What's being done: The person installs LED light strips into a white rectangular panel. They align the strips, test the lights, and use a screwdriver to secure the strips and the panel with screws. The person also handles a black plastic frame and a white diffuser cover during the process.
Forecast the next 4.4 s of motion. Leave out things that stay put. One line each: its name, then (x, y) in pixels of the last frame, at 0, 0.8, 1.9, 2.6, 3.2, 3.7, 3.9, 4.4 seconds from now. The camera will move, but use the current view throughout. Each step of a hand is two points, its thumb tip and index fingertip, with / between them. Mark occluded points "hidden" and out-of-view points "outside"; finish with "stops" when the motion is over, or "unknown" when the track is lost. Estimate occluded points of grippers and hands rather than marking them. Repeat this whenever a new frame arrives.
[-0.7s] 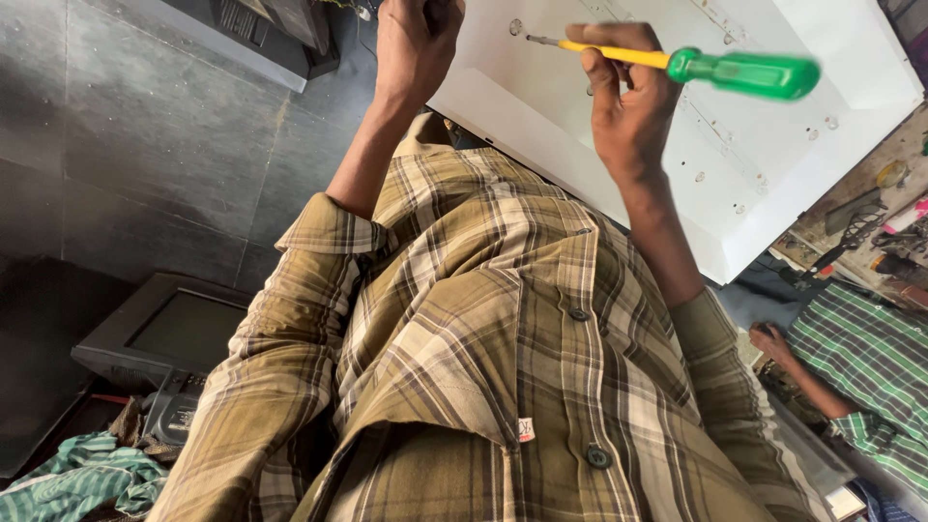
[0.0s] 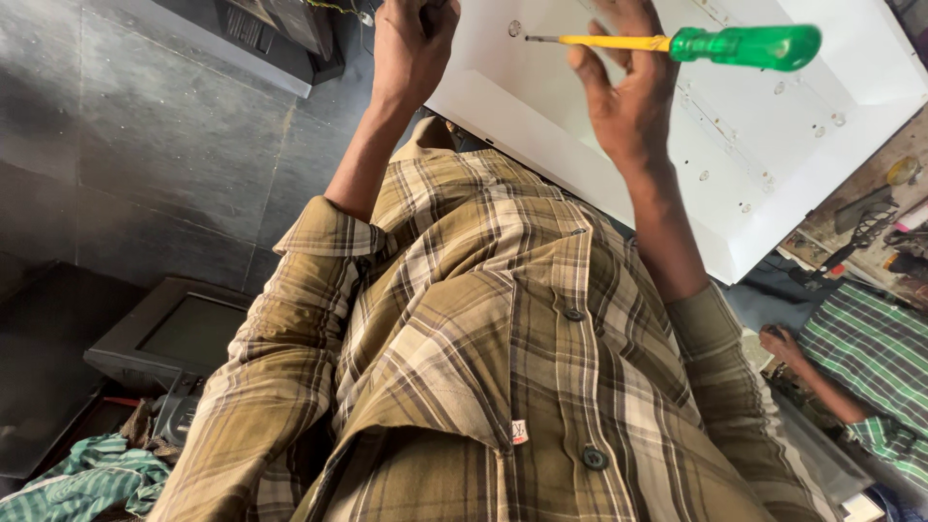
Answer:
green and yellow screwdriver: (670, 45) (671, 42) (741, 135) (786, 205) (777, 215) (750, 194) (743, 176) (735, 165)
left hand: outside/(436, 13) (469, 10)/(468, 5) (509, 54)/(512, 43) (592, 82)/(584, 104) (596, 85)/(591, 106) (581, 74)/(579, 85) (575, 57)/(580, 42) (573, 50)/(572, 49)
right hand: (571, 46)/(589, 19) (594, 55)/(599, 51) (657, 93)/(668, 90) (722, 149)/(730, 146) (717, 155)/(725, 153) (695, 141)/(707, 137) (686, 129)/(698, 125) (679, 121)/(692, 116)

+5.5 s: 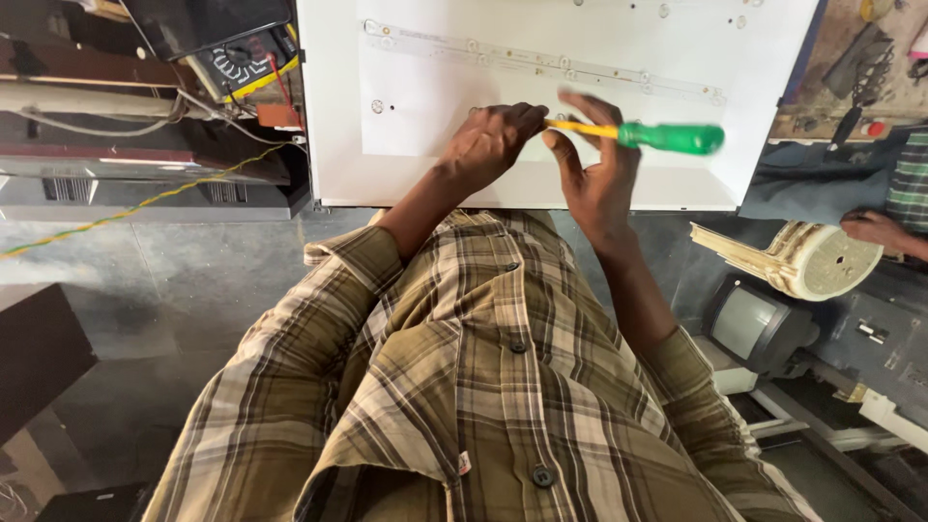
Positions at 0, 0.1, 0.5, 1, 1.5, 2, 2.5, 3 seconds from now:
green and yellow screwdriver: (619, 133) (606, 133) (591, 139) (571, 133) (542, 116) (587, 132) (591, 134) (670, 106)
white LED strip: (542, 61) (542, 61) (542, 61) (542, 61) (556, 61) (552, 23) outside (632, 91)
left hand: (529, 133)/(539, 107) (525, 134)/(535, 112) (517, 134)/(524, 116) (502, 126)/(515, 111) (483, 51)/(485, 40) (470, 7)/outside outside (464, 81)/(467, 61)
right hand: (552, 133)/(569, 113) (553, 131)/(560, 112) (544, 122)/(550, 108) (536, 121)/(536, 112) (571, 135)/(570, 128) (602, 147)/(599, 136) (608, 148)/(608, 132) (651, 149)/(667, 112)

